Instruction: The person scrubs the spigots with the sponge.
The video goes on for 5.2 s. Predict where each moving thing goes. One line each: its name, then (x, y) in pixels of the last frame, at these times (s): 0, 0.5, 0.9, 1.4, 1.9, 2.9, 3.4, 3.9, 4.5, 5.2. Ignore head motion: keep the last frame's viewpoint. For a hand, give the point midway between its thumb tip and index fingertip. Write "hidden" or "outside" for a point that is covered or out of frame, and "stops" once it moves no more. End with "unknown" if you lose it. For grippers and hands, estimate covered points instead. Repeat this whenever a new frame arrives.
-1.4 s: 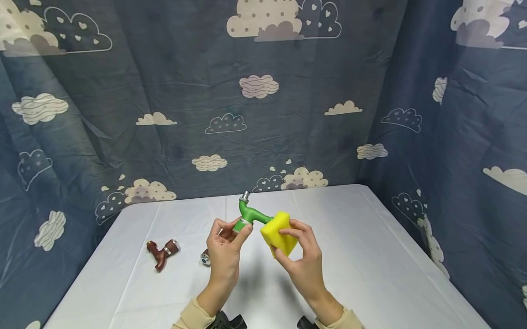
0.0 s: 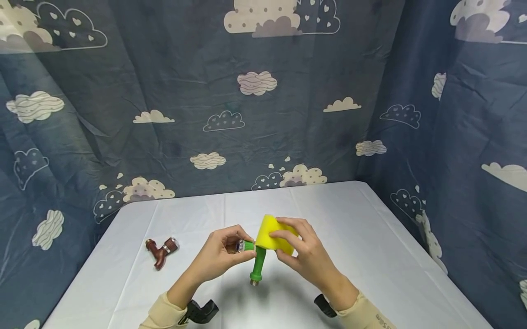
green spigot: (260, 253) (255, 258) (256, 267) (263, 254) (265, 236) (241, 213) (241, 216) (249, 225) (253, 231) (244, 229)
yellow sponge: (275, 235) (275, 240) (277, 248) (279, 238) (281, 238) (273, 246) (275, 239) (275, 232) (273, 232) (271, 239)
left hand: (263, 247) (257, 256) (252, 262) (257, 250) (260, 235) (239, 219) (245, 225) (259, 223) (264, 230) (252, 224)
right hand: (282, 242) (281, 243) (284, 243) (286, 233) (284, 227) (282, 237) (280, 233) (281, 229) (278, 237) (277, 246)

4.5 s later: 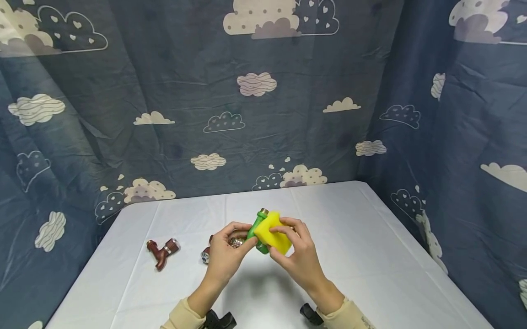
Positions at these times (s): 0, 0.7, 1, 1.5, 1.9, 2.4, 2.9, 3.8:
green spigot: (254, 232) (245, 230) (247, 235) (250, 234) (249, 238) (251, 248) (246, 237) (244, 232)
yellow sponge: (273, 233) (272, 239) (275, 234) (279, 232) (279, 235) (276, 244) (270, 239) (274, 236)
left hand: (264, 231) (252, 225) (254, 231) (255, 229) (258, 234) (260, 243) (257, 235) (249, 226)
right hand: (279, 238) (278, 246) (284, 240) (286, 228) (286, 226) (281, 240) (276, 245) (282, 235)

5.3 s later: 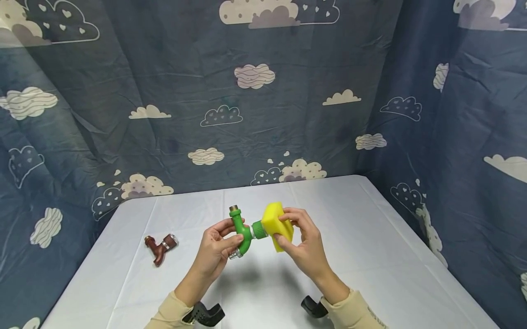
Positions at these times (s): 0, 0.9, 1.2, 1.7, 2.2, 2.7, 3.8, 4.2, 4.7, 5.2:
green spigot: (245, 233) (253, 238) (252, 228) (256, 222) (260, 227) (266, 221) (278, 218) (280, 221) stops
yellow sponge: (278, 226) (278, 230) (276, 231) (283, 227) (288, 223) (286, 227) (303, 225) (306, 224) (311, 219) hidden
left hand: (252, 227) (262, 232) (263, 226) (260, 218) (267, 222) (272, 215) (282, 216) (283, 220) (283, 223) unknown
right hand: (284, 227) (284, 229) (283, 237) (291, 232) (294, 219) (294, 226) (310, 223) (313, 223) (317, 217) unknown

